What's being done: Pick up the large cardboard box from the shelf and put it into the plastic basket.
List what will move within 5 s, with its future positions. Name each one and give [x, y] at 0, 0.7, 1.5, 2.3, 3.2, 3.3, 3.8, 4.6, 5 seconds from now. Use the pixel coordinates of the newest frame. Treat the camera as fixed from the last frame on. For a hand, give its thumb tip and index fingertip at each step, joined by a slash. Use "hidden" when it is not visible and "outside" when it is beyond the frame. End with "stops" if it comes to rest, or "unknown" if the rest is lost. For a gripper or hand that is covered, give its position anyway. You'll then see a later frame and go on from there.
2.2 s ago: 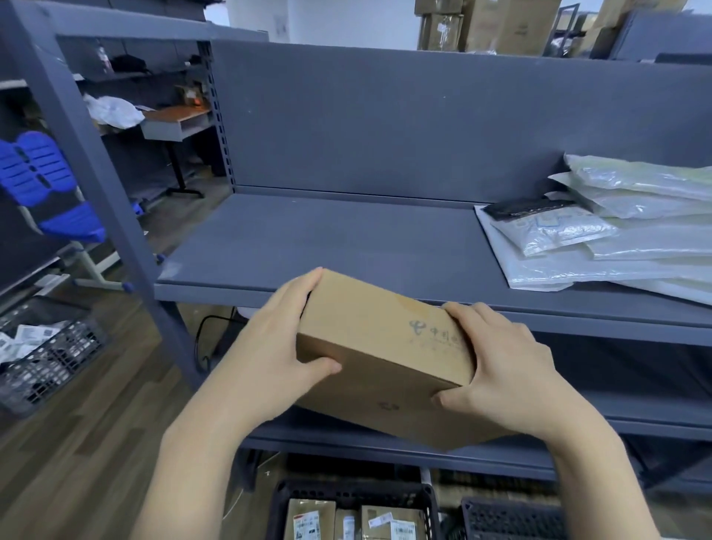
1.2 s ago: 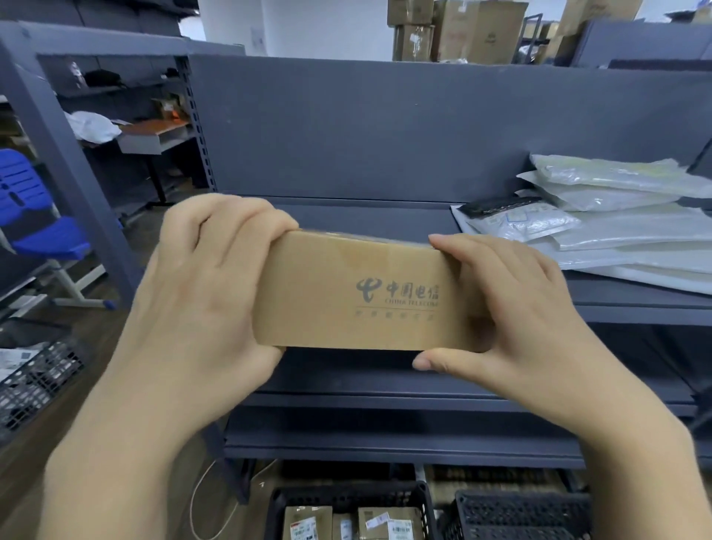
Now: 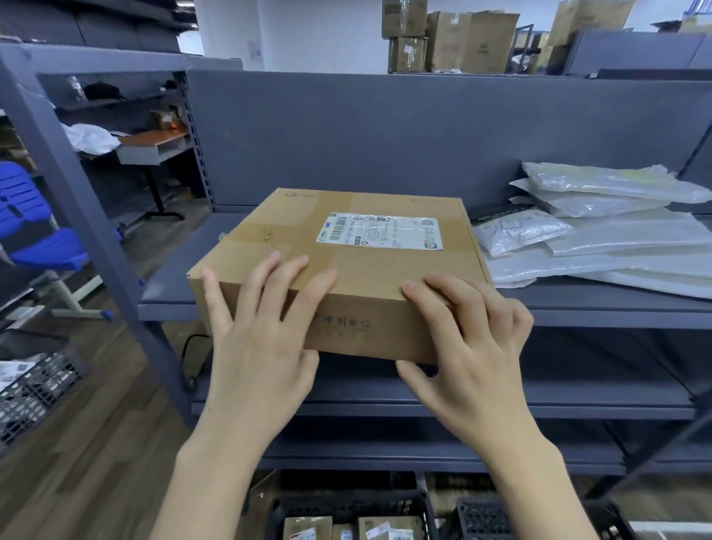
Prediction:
large cardboard box: [350, 265] [378, 308] [389, 259] [353, 193] [364, 236] [361, 252] [364, 430] outside outside
left hand: [297, 355]/[326, 270] [333, 379]/[299, 243] [348, 347]/[324, 260] [333, 349]/[274, 254] [305, 394]/[296, 307] [303, 408]/[295, 324] outside/[313, 478] outside outside
right hand: [404, 355]/[411, 283] [458, 316]/[472, 244] [437, 323]/[444, 258] [438, 338]/[490, 262] [429, 379]/[483, 302] [423, 396]/[476, 322] outside/[454, 480] outside outside

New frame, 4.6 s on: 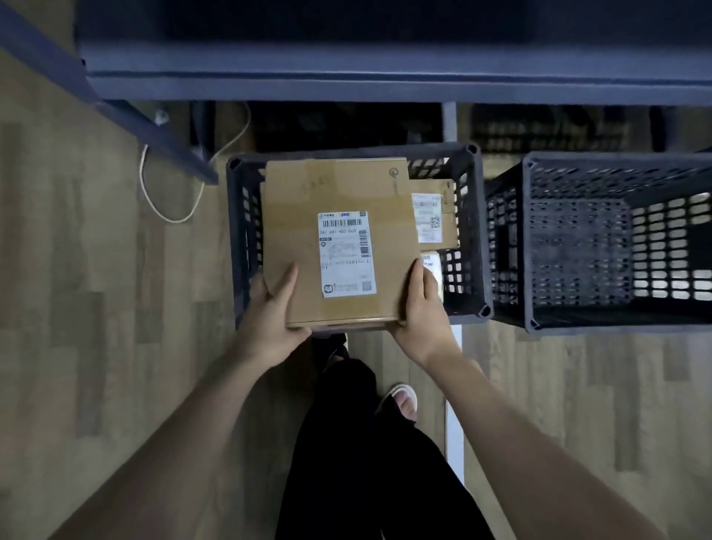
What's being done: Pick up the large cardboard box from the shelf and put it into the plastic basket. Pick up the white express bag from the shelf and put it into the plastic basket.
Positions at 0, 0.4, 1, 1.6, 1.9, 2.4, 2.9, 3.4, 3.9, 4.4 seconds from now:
large cardboard box: [339, 243] [310, 232] [308, 236] [305, 234] [306, 233] [307, 235] [313, 236] stops
left hand: [311, 326]/[289, 257] [285, 309]/[268, 249] [269, 309]/[268, 261] [319, 300]/[289, 235] [320, 299]/[290, 233] [308, 294]/[289, 241] [295, 265]/[292, 233] [363, 276]/[337, 196] unknown
right hand: [390, 321]/[421, 256] [356, 303]/[380, 250] [344, 286]/[354, 260] [326, 276]/[351, 226] [327, 275]/[349, 225] [341, 280]/[348, 237] [349, 252]/[345, 217] [475, 275]/[466, 215] unknown

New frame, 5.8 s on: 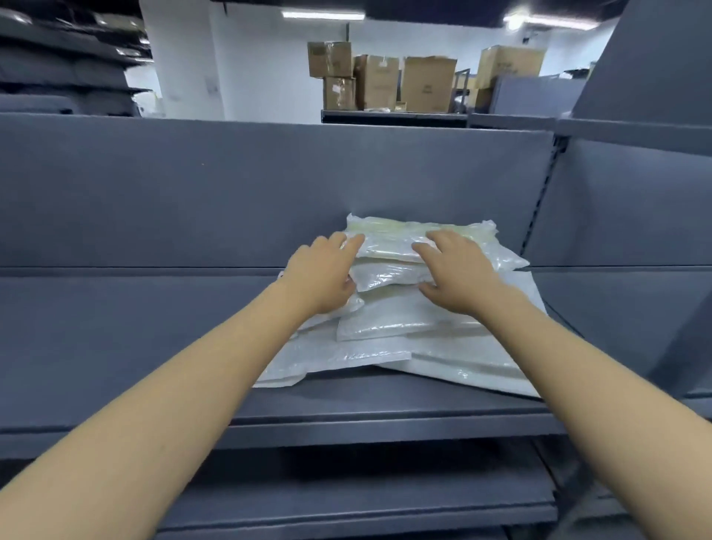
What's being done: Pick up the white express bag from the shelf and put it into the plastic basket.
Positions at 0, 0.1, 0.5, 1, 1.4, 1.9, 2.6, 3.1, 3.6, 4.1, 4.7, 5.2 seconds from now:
white plastic express bag: [414, 238] [414, 238] [421, 243] [445, 341] [461, 450] [433, 491] [386, 491] [392, 535] [396, 486] [379, 457] [435, 448] [431, 501]
left hand: [352, 275]/[358, 231] [355, 256]/[368, 210] [346, 251]/[358, 252] [323, 420]/[354, 411] [383, 510]/[344, 402] [309, 493]/[312, 483] [191, 519]/[246, 446] [183, 516]/[246, 455] [294, 530]/[290, 457] outside/[369, 470] outside/[427, 535] outside
right hand: [421, 277]/[416, 239] [447, 264]/[436, 224] [480, 266]/[468, 256] [544, 432]/[522, 395] [582, 539]/[559, 499] outside/[493, 521] outside outside/[514, 511] outside/[540, 519] outside/[486, 533] outside/[542, 498] outside

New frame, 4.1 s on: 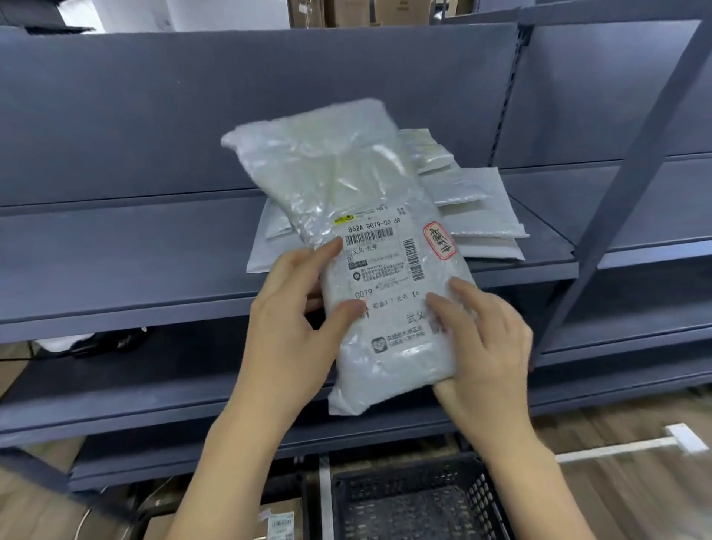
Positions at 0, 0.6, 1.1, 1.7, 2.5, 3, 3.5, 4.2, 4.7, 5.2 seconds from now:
white plastic express bag: [358, 251] [417, 251] [462, 337] [402, 503] outside outside outside outside stops
left hand: [361, 304]/[349, 237] [389, 336]/[387, 265] [408, 416]/[378, 345] outside/[353, 510] outside/[359, 532] outside outside/[363, 519] outside outside/[360, 514] outside/[357, 526]
right hand: [437, 342]/[434, 293] [449, 359]/[479, 285] [474, 411]/[478, 347] outside/[426, 502] outside outside outside/[382, 520] outside outside/[381, 512] outside/[385, 518]

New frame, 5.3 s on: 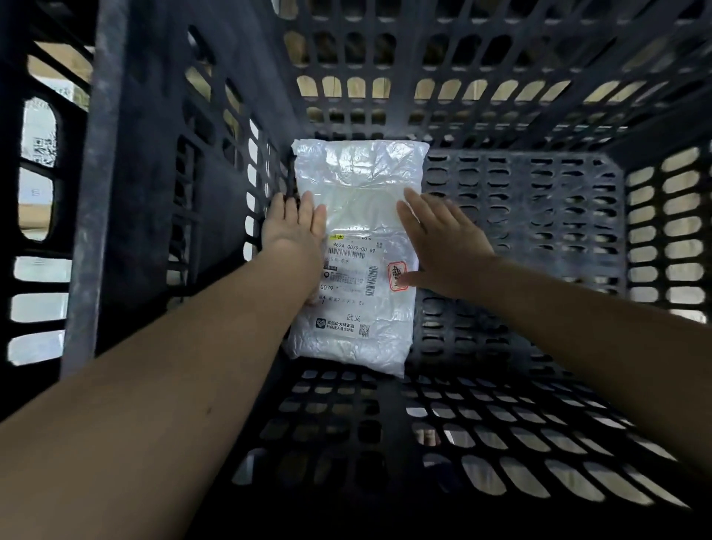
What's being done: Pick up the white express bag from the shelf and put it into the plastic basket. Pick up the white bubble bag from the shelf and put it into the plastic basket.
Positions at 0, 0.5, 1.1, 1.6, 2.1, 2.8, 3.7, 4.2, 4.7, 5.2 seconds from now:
left hand: [312, 269]/[319, 196] [298, 310]/[314, 194] unknown
right hand: [393, 279]/[401, 193] [436, 320]/[456, 193] unknown

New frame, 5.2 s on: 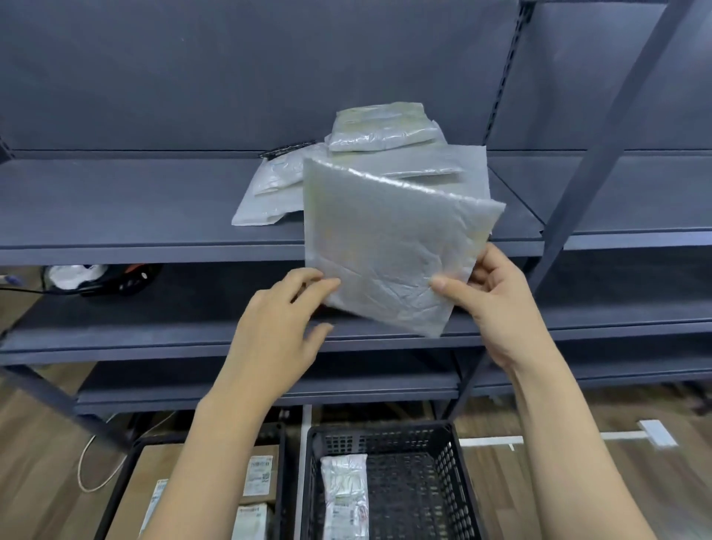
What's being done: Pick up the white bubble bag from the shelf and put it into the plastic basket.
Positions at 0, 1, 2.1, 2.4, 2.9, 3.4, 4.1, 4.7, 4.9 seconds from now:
white bubble mailer: [392, 245] [398, 287] [360, 280] [364, 275] [345, 252] [334, 243] [386, 286] [397, 480] [386, 496]
left hand: [321, 327]/[331, 285] [326, 328]/[330, 268] [297, 279]/[309, 267] [271, 280]/[291, 249] [281, 272]/[280, 245] [275, 284]/[270, 237] [326, 332]/[328, 286] [361, 530]/[365, 483] [362, 538]/[363, 497]
right hand: [431, 279]/[440, 253] [440, 294]/[431, 301] [438, 292]/[421, 249] [448, 290]/[423, 247] [425, 281]/[404, 235] [392, 278]/[388, 244] [431, 328]/[436, 291] [432, 499]/[427, 475] [422, 528]/[409, 491]

